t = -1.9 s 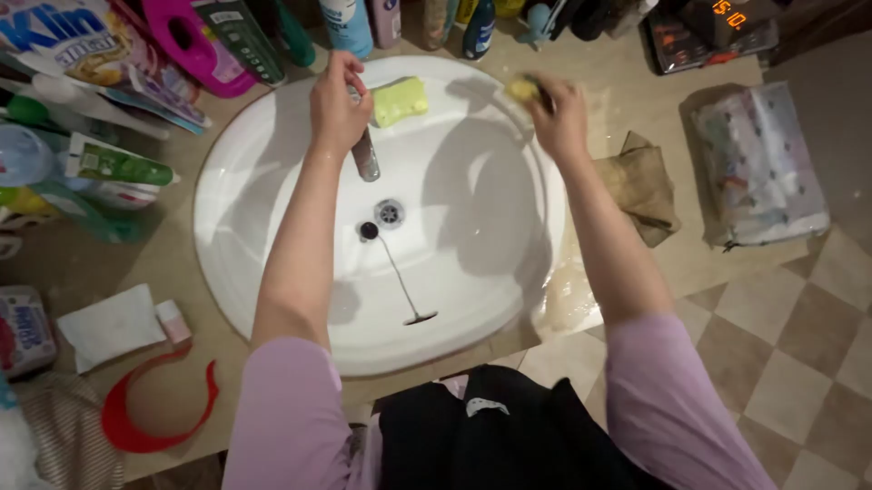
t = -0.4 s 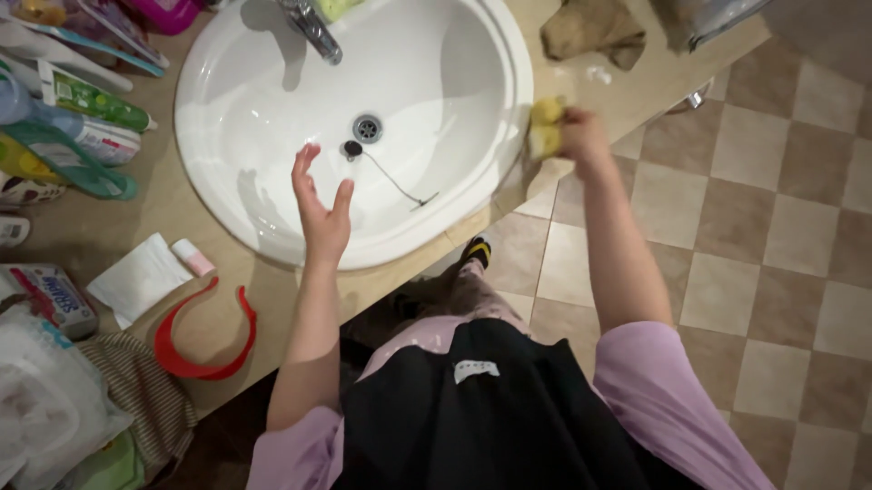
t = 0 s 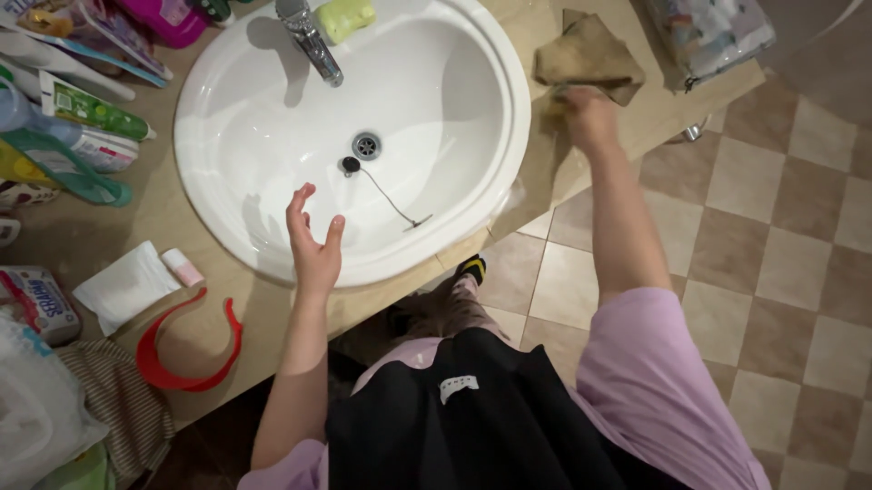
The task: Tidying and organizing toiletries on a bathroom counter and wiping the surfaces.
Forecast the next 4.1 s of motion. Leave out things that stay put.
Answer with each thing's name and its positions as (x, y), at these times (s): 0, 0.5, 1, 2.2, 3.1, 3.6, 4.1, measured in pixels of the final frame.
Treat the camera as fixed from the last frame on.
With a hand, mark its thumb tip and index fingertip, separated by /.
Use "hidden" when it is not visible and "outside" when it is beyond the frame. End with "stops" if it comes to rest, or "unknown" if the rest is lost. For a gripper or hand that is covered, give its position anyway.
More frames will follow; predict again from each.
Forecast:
yellow and green sponge: (556, 106) (528, 163) (497, 206) (332, 161) (396, 107) (430, 79) (482, 162)
left hand: (341, 219)/(305, 186) (372, 216)/(344, 184) (376, 221)/(353, 192) (257, 248)/(226, 230) (237, 247)/(209, 232) (252, 245)/(225, 228) (288, 253)/(265, 230)
right hand: (568, 106)/(562, 93) (541, 177)/(528, 163) (508, 201)/(507, 191) (327, 160)/(328, 125) outside (437, 89)/(428, 59) (488, 160)/(492, 152)

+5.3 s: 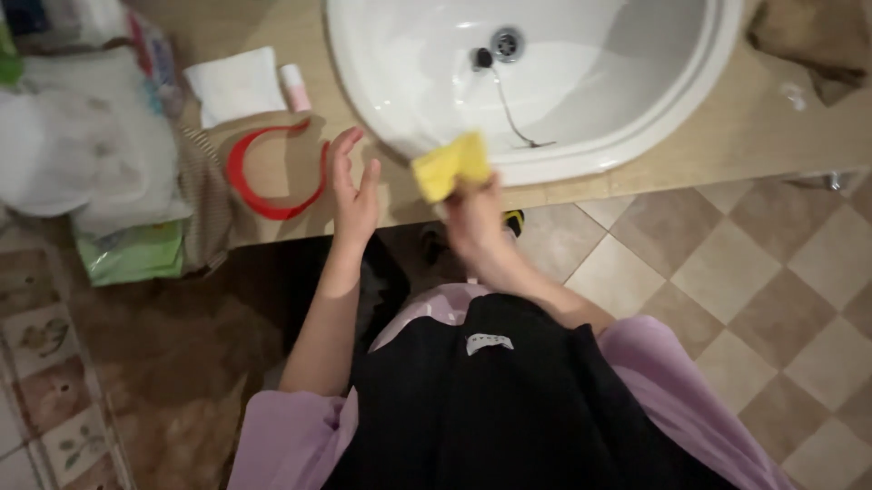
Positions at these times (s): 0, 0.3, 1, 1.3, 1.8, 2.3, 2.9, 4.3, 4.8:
yellow and green sponge: (451, 166) (574, 95) outside outside outside (315, 149) (419, 190) (572, 39) (519, 66)
left hand: (375, 160)/(360, 132) (358, 178)/(340, 153) (330, 168)/(310, 140) (336, 161)/(315, 138) (336, 167)/(313, 146) (312, 213)/(276, 191) (350, 195)/(323, 178) (423, 151)/(412, 125) (426, 158)/(421, 126)
right hand: (460, 176)/(474, 160) (580, 101)/(567, 82) outside outside outside (337, 155)/(302, 143) (443, 200)/(417, 211) (537, 30)/(550, 48) (520, 67)/(529, 47)

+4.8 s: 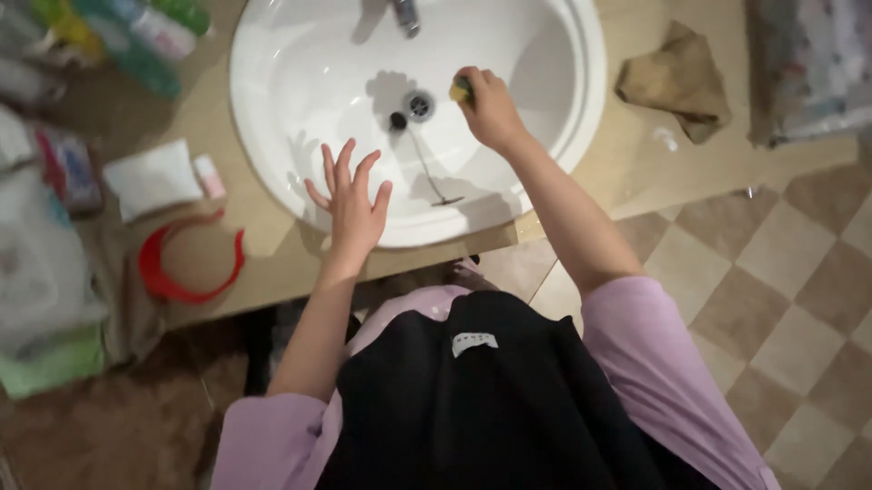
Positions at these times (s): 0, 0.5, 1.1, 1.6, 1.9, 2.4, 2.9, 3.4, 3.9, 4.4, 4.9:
yellow and green sponge: (462, 90) (683, 135) (539, 201) (433, 244) (498, 203) (399, 231) (579, 182) (444, 271) (462, 150) (411, 64) (391, 6)
left hand: (389, 186)/(379, 157) (388, 186)/(386, 155) (388, 184)/(393, 157) (399, 187)/(405, 160) (369, 174)/(371, 146) (354, 178)/(353, 153) (364, 175)/(365, 150) (402, 169)/(404, 143) (324, 169)/(321, 142) (267, 175)/(258, 153) (281, 174)/(263, 149)
right hand: (463, 91)/(468, 71) (672, 156)/(695, 124) (526, 211)/(536, 180) (435, 270)/(440, 234) (532, 207)/(514, 194) (421, 239)/(407, 217) (578, 179)/(583, 178) (452, 268)/(449, 258) (460, 149)/(464, 119) (411, 17)/(411, 55) outside

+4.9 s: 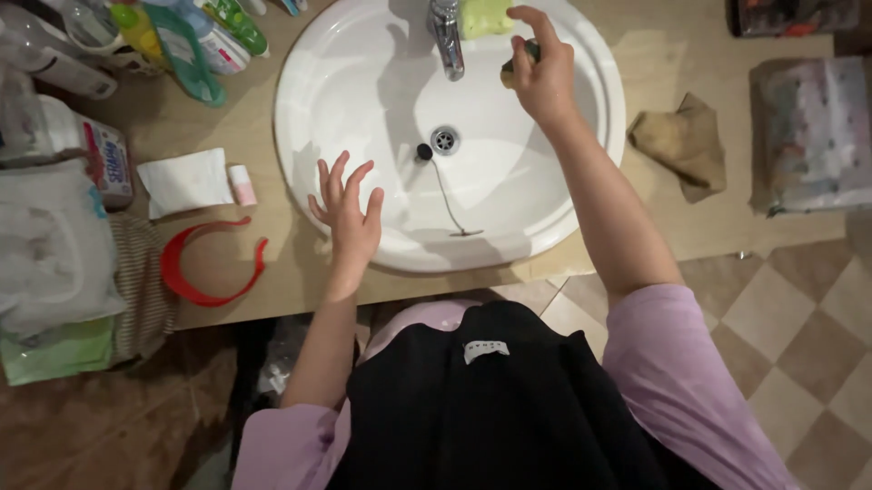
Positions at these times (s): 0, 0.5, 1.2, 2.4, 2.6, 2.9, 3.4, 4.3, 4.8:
yellow and green sponge: (518, 64) (538, 55) hidden (472, 98) (464, 93) (478, 97) (473, 110) (473, 102) (513, 113)
chrome faucet lever: (444, 7) (444, 7) hidden outside outside outside outside outside outside
left hand: (382, 193)/(372, 169) (385, 191)/(378, 169) (394, 186)/(383, 164) outside outside outside outside outside (430, 73)/(442, 79)
right hand: (517, 38)/(515, 22) (508, 39)/(527, 68) outside (482, 75)/(469, 75) (482, 71)/(462, 71) (485, 60)/(465, 55) (461, 71)/(465, 51) (467, 75)/(472, 62) (544, 74)/(527, 91)

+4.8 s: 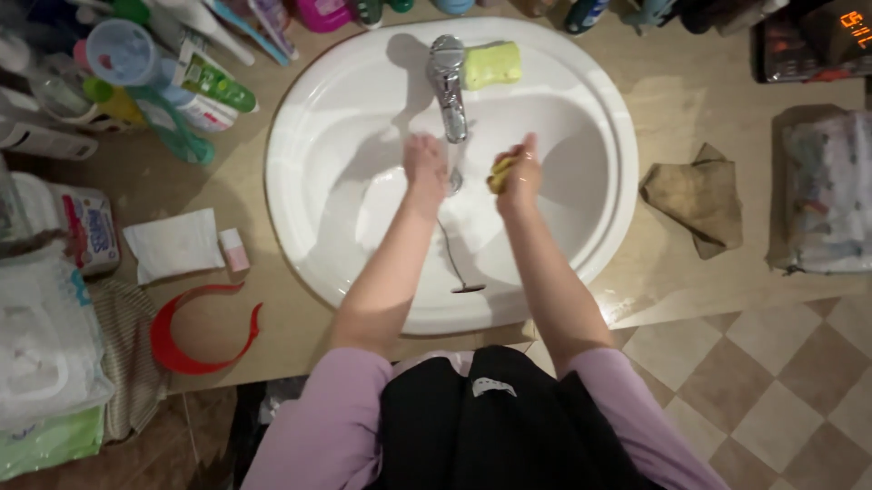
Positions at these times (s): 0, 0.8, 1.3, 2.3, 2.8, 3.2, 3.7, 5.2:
yellow and green sponge: (501, 173) (454, 152) (449, 177) (506, 199) (537, 211) (546, 210) (451, 184) (424, 93)
chrome faucet lever: (446, 57) (446, 57) (446, 57) (446, 57) (486, 39) (472, 48) (485, 65) (485, 65)
left hand: (414, 128)/(427, 134) (413, 134)/(418, 124) (374, 166)/(382, 158) (455, 119)/(433, 95) (512, 29)/outside (489, 52)/(492, 47) (416, 154)/(394, 123) (489, 279)/(483, 225)
right hand: (533, 133)/(515, 150) (468, 134)/(461, 123) (472, 127)/(462, 147) (556, 172)/(542, 194) (540, 195)/(536, 205) (547, 221)/(559, 181) (455, 181)/(457, 176) (499, 285)/(522, 238)

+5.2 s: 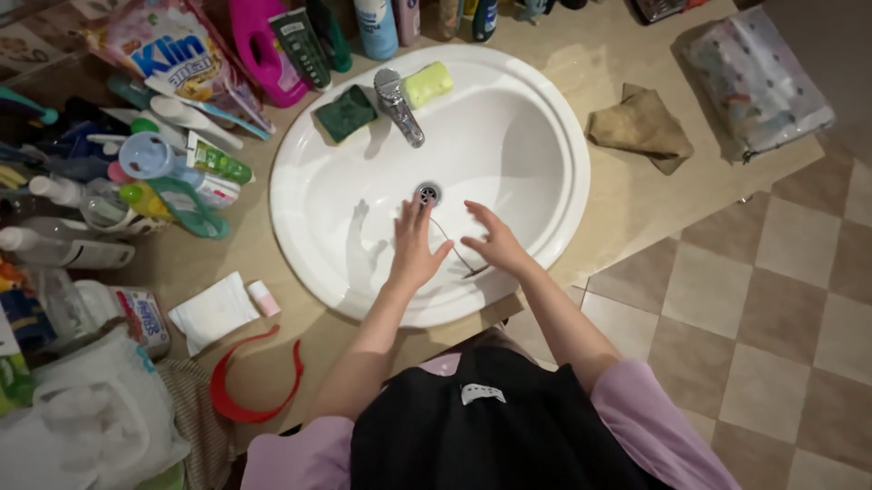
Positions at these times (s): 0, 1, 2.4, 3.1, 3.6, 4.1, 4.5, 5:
brown cleaning cloth: (642, 128) (642, 128) (642, 128) (642, 128) (642, 128) (642, 128) (642, 128) (668, 126)
left hand: (453, 245)/(431, 201) (461, 256)/(455, 236) (478, 242)/(456, 225) (358, 431)/(337, 434) outside (354, 359)/(342, 350) (493, 275)/(490, 263) (538, 258)/(535, 246)
right hand: (460, 245)/(466, 200) (502, 234)/(488, 211) (501, 229)/(479, 216) (424, 299)/(385, 275) (312, 423)/(307, 420) (462, 308)/(453, 295) (694, 182)/(705, 161) (717, 117)/(706, 107)

